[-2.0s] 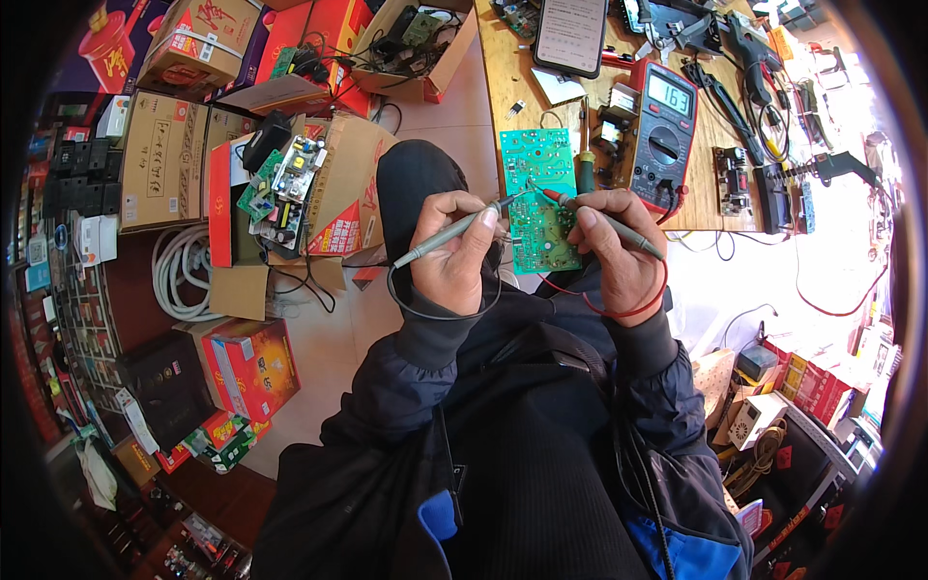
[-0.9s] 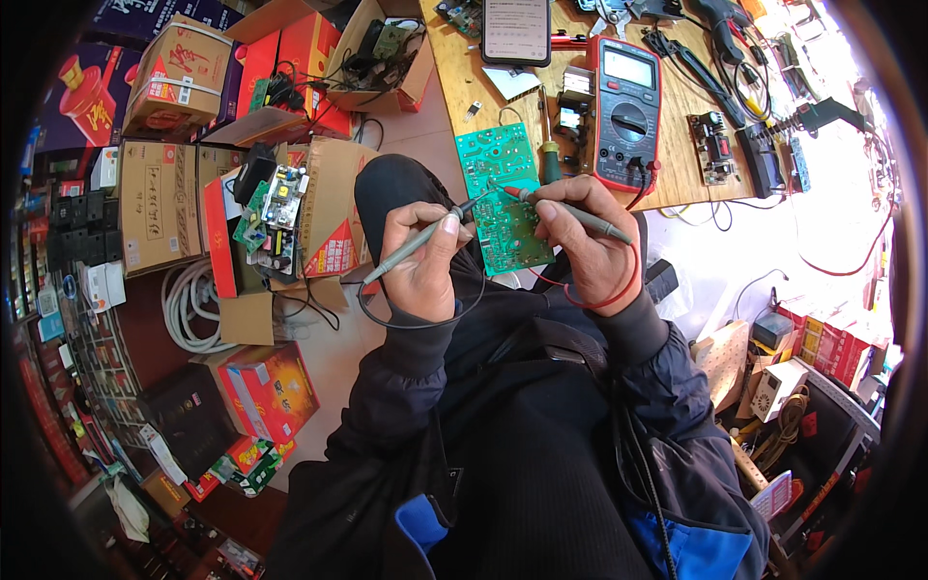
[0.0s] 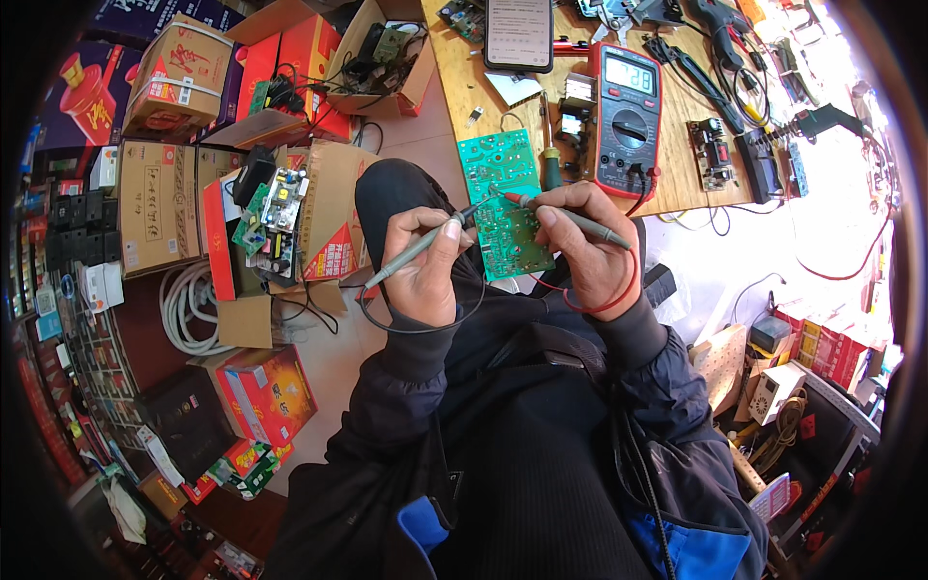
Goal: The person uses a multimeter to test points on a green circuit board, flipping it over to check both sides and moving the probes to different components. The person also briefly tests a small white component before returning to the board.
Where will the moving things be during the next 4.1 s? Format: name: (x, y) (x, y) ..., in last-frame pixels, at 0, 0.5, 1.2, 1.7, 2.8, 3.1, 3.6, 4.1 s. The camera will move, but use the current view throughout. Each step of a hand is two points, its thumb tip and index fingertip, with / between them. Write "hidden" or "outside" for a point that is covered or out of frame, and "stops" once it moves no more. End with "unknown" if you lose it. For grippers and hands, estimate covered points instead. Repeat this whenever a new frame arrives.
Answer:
left hand: (450, 228)/(437, 217) (449, 228)/(437, 218) (445, 217)/(435, 209) stops

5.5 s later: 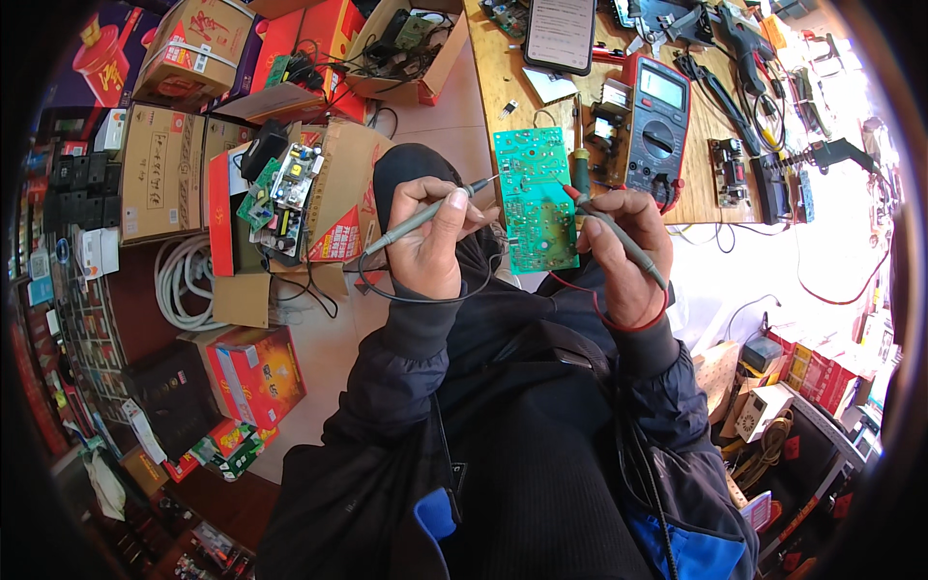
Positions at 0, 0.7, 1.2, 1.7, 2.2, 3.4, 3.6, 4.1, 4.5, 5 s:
grey multimeter probe with black tip: (425, 216) (431, 216) (419, 193) (438, 123) (453, 119) (454, 118) (454, 118) (452, 118) (451, 119) (462, 120)
grey multimeter probe with red tip: (616, 233) (634, 217) (630, 215) (590, 146) (571, 114) (561, 113) (562, 113) (558, 115) (558, 115) (566, 112)
left hand: (457, 195)/(448, 189) (458, 198)/(448, 184) (443, 172)/(441, 161) (467, 104)/(458, 100) (483, 100)/(473, 96) (484, 101)/(476, 94) (484, 101)/(476, 94) (482, 102)/(475, 95) (482, 101)/(474, 95) (491, 105)/(481, 96)
right hand: (588, 223)/(593, 206) (611, 209)/(608, 198) (610, 201)/(606, 190) (564, 135)/(567, 113) (545, 108)/(546, 96) stops

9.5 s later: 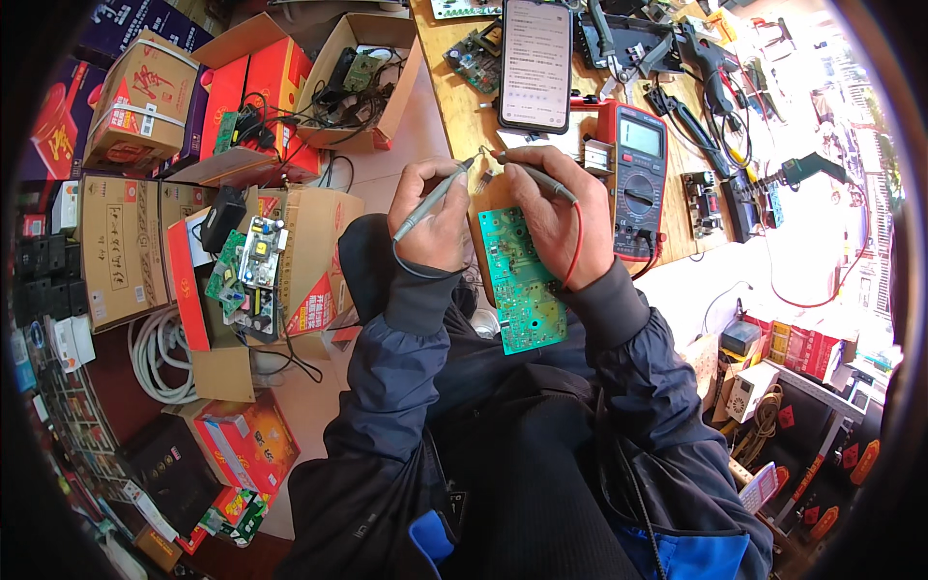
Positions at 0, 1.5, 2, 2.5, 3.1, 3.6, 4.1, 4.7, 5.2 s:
grey multimeter probe with black tip: (432, 197) (432, 200) (433, 200) (433, 200) (430, 198) (380, 258) (541, 406) (632, 367) (557, 307)
grey multimeter probe with red tip: (538, 177) (540, 178) (539, 178) (542, 177) (546, 176) (652, 260) (613, 387) (639, 361) (574, 325)

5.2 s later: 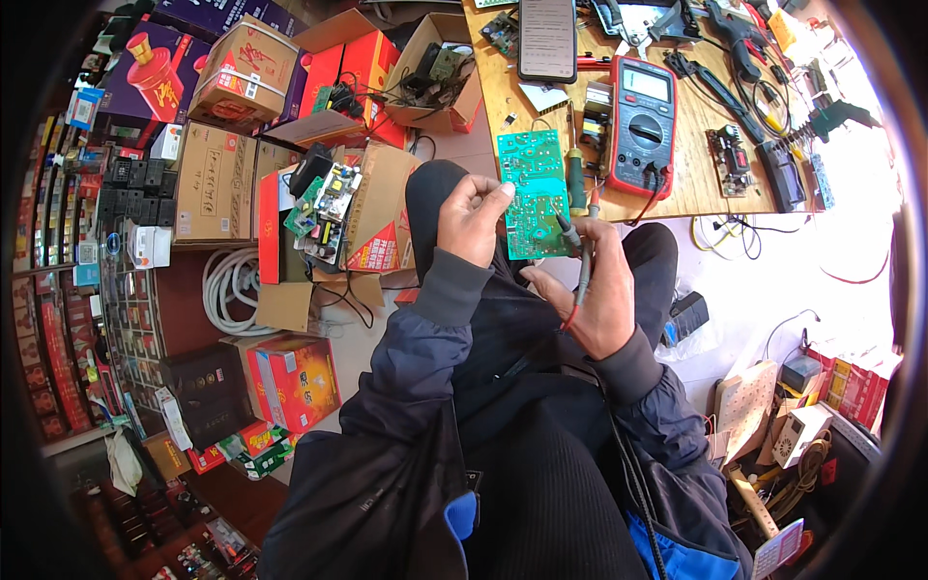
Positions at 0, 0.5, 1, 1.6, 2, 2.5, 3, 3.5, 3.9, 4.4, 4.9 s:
green circuit board: (534, 194) (539, 212) (610, 303) (621, 329) (597, 313) (599, 312) (598, 307) (601, 308) (600, 310) (602, 300) (619, 299)
grey multimeter probe with black tip: (570, 236) (569, 253) (641, 344) (663, 373) (677, 337) (650, 342) (644, 340) (632, 336) (626, 336) (612, 357) (657, 363)
grey multimeter probe with red tip: (587, 258) (589, 270) (650, 361) (668, 380) (681, 345) (658, 349) (653, 341) (645, 338) (641, 336) (636, 343) (651, 345)
left hand: (505, 186)/(503, 192) (521, 218)/(508, 216) (571, 322)/(561, 276) (595, 311)/(636, 296) (573, 290)/(619, 290) (578, 286)/(621, 294) (575, 284)/(618, 293) (578, 289)/(618, 293) (579, 293)/(617, 286) (588, 292)/(600, 261) (594, 287)/(596, 268)
right hand: (533, 275)/(577, 229) (532, 292)/(582, 246) (585, 378)/(644, 337) (614, 384)/(664, 360) (653, 324)/(669, 323) (628, 336)/(647, 331) (621, 333)/(638, 326) (609, 333)/(631, 321) (593, 342)/(628, 323) (591, 347)/(624, 325) (635, 332)/(632, 331)

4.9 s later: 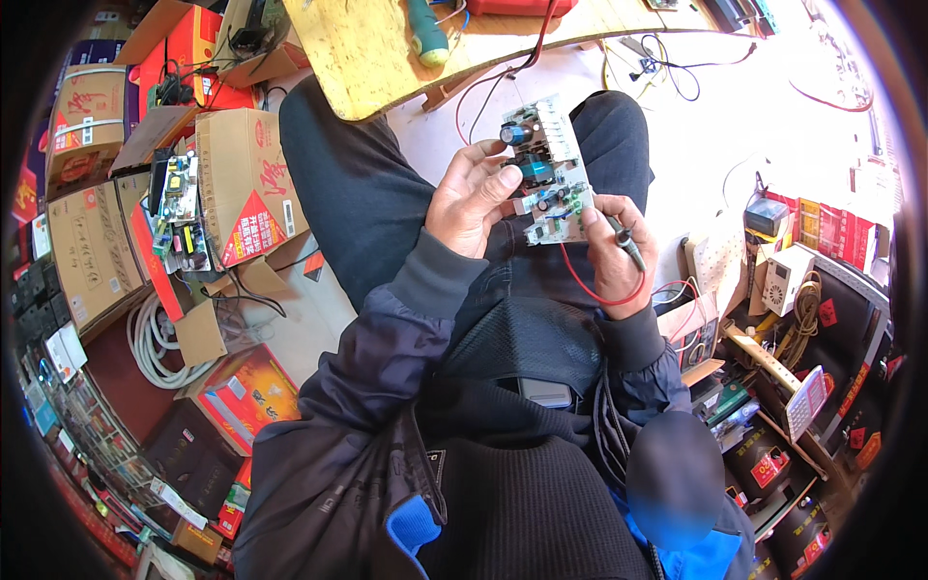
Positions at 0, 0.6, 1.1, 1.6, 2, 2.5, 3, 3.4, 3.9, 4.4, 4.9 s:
green circuit board: (550, 173) (540, 178) (508, 196) (487, 207) (489, 200) (467, 204) (445, 208) stops
grey multimeter probe with black tip: (628, 244) (631, 239) (596, 221) (562, 221) (566, 220) (572, 255) (571, 239) stops
grey multimeter probe with red tip: (612, 223) (618, 224) (586, 210) (570, 222) (574, 221) (577, 226) (573, 219) stops
left hand: (509, 169)/(503, 146) (522, 183)/(488, 131) (492, 197)/(453, 142) (458, 195)/(435, 149) (461, 194)/(440, 146) (414, 164)/(485, 161) (396, 172)/(475, 152) (397, 173)/(478, 154) (400, 171)/(475, 156) (393, 175)/(479, 152) (400, 172)/(475, 155)
right hand: (586, 211)/(581, 211) (586, 206)/(575, 206) (559, 208)/(553, 199) (528, 217)/(522, 205) (531, 215)/(524, 200) (528, 236)/(531, 200) stops

